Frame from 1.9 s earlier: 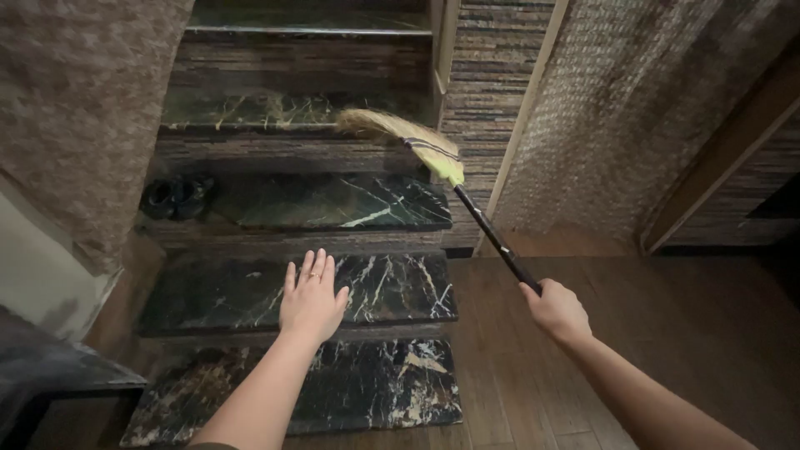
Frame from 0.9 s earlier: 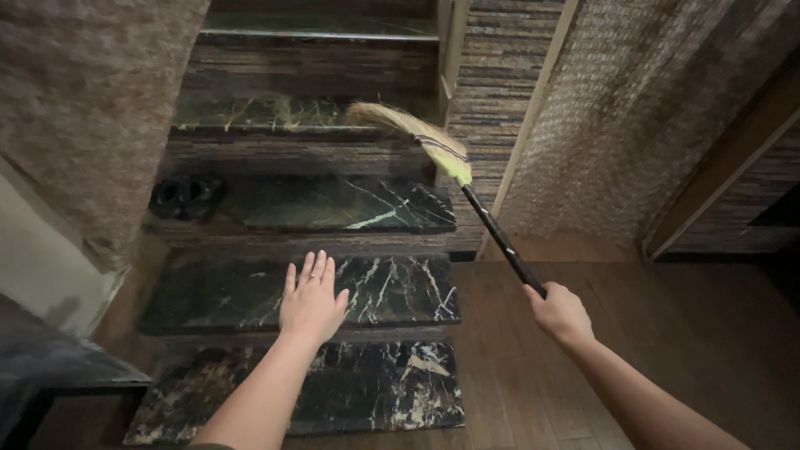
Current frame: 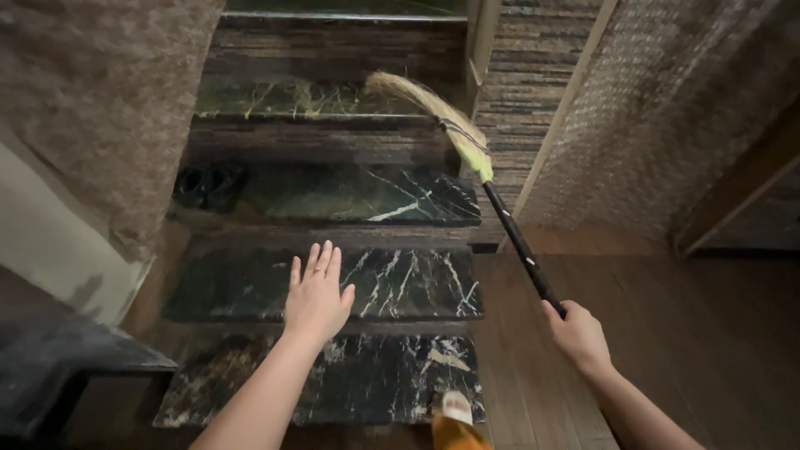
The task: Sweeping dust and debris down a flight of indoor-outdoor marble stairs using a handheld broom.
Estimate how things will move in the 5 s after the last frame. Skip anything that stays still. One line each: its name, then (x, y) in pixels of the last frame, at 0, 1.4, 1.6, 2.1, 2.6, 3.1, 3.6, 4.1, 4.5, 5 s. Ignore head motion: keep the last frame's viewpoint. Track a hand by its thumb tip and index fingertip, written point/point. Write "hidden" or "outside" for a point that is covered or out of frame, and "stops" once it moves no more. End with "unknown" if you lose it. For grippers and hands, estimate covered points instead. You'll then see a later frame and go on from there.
straw broom with black and yellow handle: (494, 195) (472, 149) (469, 131) (452, 88) (422, 55) (414, 60) (408, 46) outside outside outside
left hand: (350, 287)/(332, 248) (362, 244)/(343, 206) (361, 230)/(340, 195) (355, 186)/(332, 156) (342, 157)/(321, 130) (322, 137)/(305, 109) (321, 110)/(307, 83) (268, 51)/(248, 28) (235, 30)/(208, 10) (130, 34)/(100, 20)
right hand: (546, 303)/(556, 313) (523, 262)/(532, 267) (518, 242)/(528, 248) (494, 190)/(503, 198) (461, 156)/(471, 164) (446, 152)/(457, 161) (442, 138)/(453, 148) (437, 82)/(446, 92) (428, 53)/(437, 63) (411, 24)/(422, 33)

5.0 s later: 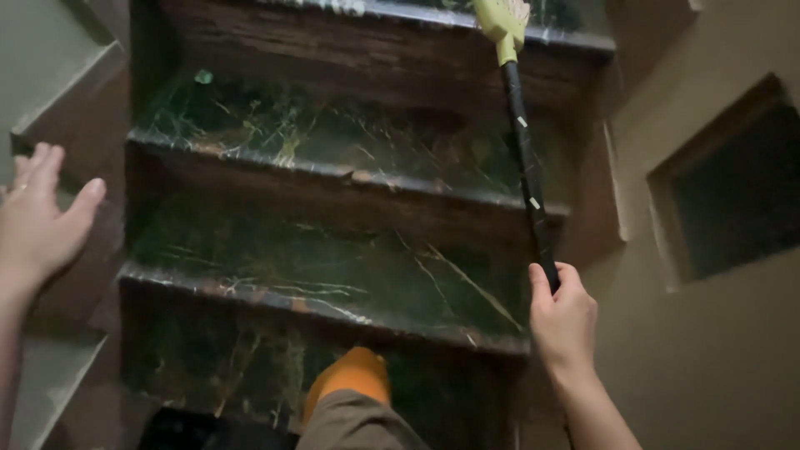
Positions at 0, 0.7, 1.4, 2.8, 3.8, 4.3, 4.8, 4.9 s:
straw broom with black and yellow handle: (514, 90) (502, 19) (509, 13) outside (494, 34) (487, 30) (481, 40) (481, 38)
left hand: (97, 186)/(53, 153) (160, 150)/(127, 118) (261, 94)/(237, 52) (277, 50)/outside (256, 84)/(236, 30) (250, 95)/(231, 42) (252, 109)/(233, 59) (252, 106)/(232, 56)
right hand: (535, 265)/(546, 267) (515, 189)/(533, 195) (515, 159)/(529, 169) (496, 91)/(522, 70) (495, 174)/(519, 150) (490, 174)/(514, 152) (481, 183)/(505, 160) (481, 183)/(504, 159)

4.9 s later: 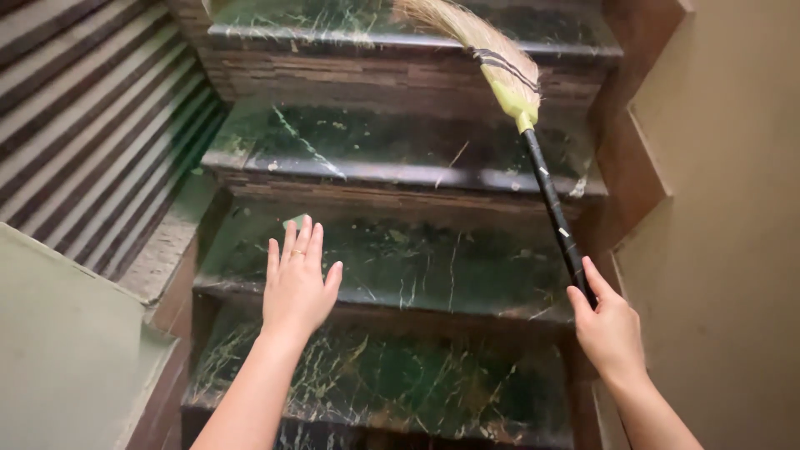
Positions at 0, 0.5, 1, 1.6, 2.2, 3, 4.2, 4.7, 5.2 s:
straw broom with black and yellow handle: (535, 153) (539, 142) (526, 133) (545, 134) (549, 142) (552, 156) (561, 113) (539, 107) (543, 139)
left hand: (337, 265)/(313, 225) (335, 254)/(311, 214) (333, 241)/(310, 197) (330, 237)/(310, 194) (331, 236)/(312, 194) (332, 236)/(313, 193) (349, 182)/(332, 141) (372, 123)/(357, 84) (383, 92)/(367, 53)
right hand: (572, 291)/(587, 260) (564, 296)/(585, 265) (549, 290)/(570, 257) (563, 290)/(586, 259) (566, 295)/(590, 264) (569, 316)/(580, 316) (577, 247)/(580, 246) (572, 218)/(574, 213) (608, 259)/(614, 253)

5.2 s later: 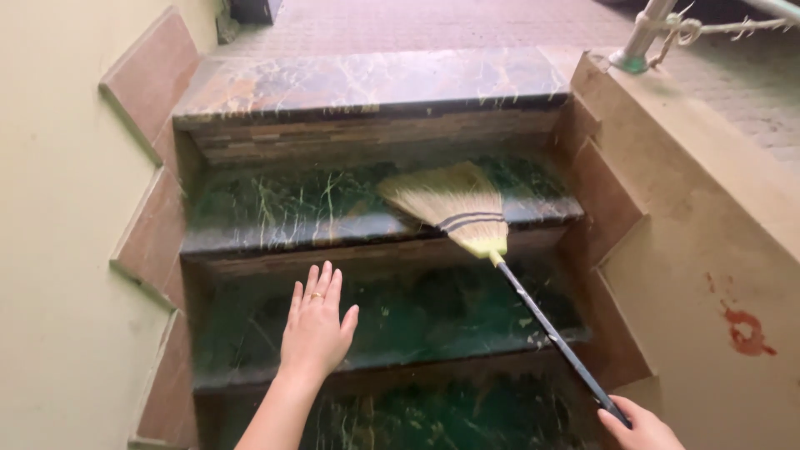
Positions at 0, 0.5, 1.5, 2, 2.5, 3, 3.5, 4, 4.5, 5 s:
straw broom with black and yellow handle: (512, 279) (520, 171) (544, 90) (497, 78) (558, 76) (499, 89) (508, 69) (518, 85) (463, 88) (519, 67)
left hand: (355, 309)/(334, 270) (367, 228)/(345, 191) (346, 181)/(322, 144) (348, 181)/(324, 142) (345, 182)/(320, 144) (341, 182)/(315, 144) (336, 183)/(310, 147) (333, 182)/(304, 145) (329, 186)/(300, 149) (325, 187)/(294, 150)
right hand: (601, 413)/(605, 401) (642, 332)/(646, 297) (568, 168)/(572, 157) (540, 165)/(547, 142) (576, 146)/(582, 152) (528, 159)/(533, 145) (541, 146)/(547, 127) (539, 150)/(545, 148) (506, 159)/(509, 140) (543, 136)/(548, 136)

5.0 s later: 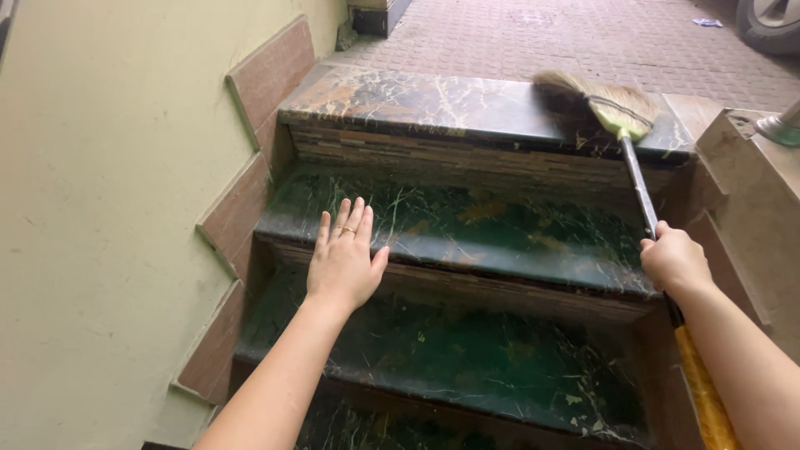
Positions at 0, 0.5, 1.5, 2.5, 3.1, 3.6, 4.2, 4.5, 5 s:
straw broom with black and yellow handle: (631, 159) (576, 163) (591, 144) (478, 125) (511, 129) (449, 125) (399, 141) (389, 154) (395, 182)
left hand: (385, 249)/(365, 205) (375, 250)/(354, 205) (342, 247)/(317, 200) (312, 258)/(284, 211) (294, 277)/(263, 234) (289, 280)/(257, 236) (292, 279)/(260, 236) (294, 276)/(262, 233) (287, 275)/(254, 232)
right hand: (642, 243)/(649, 242) (598, 247)/(605, 230) (605, 230)/(608, 228) (528, 231)/(535, 202) (535, 203)/(541, 200) (485, 194)/(486, 172) (462, 221)/(455, 190) (459, 243)/(451, 208) (481, 291)/(474, 252)

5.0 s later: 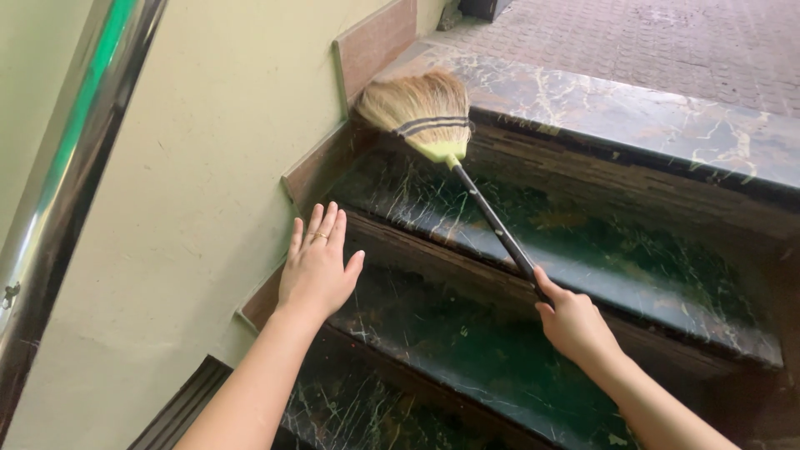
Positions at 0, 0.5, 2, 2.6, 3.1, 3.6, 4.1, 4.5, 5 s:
straw broom with black and yellow handle: (470, 185) (484, 183) (482, 216) (534, 258) (701, 338) (786, 416) (749, 443) outside outside
left hand: (359, 253)/(338, 209) (361, 251)/(338, 207) (369, 233)/(348, 189) (414, 257)/(398, 210) (477, 310)/(470, 260) (488, 346)/(482, 295) (479, 398)/(469, 344) (487, 398)/(479, 342) (484, 397)/(480, 341)
right hand: (538, 306)/(537, 266) (558, 328)/(560, 284) (559, 356)/(561, 317) (599, 428)/(611, 396) outside outside outside outside outside

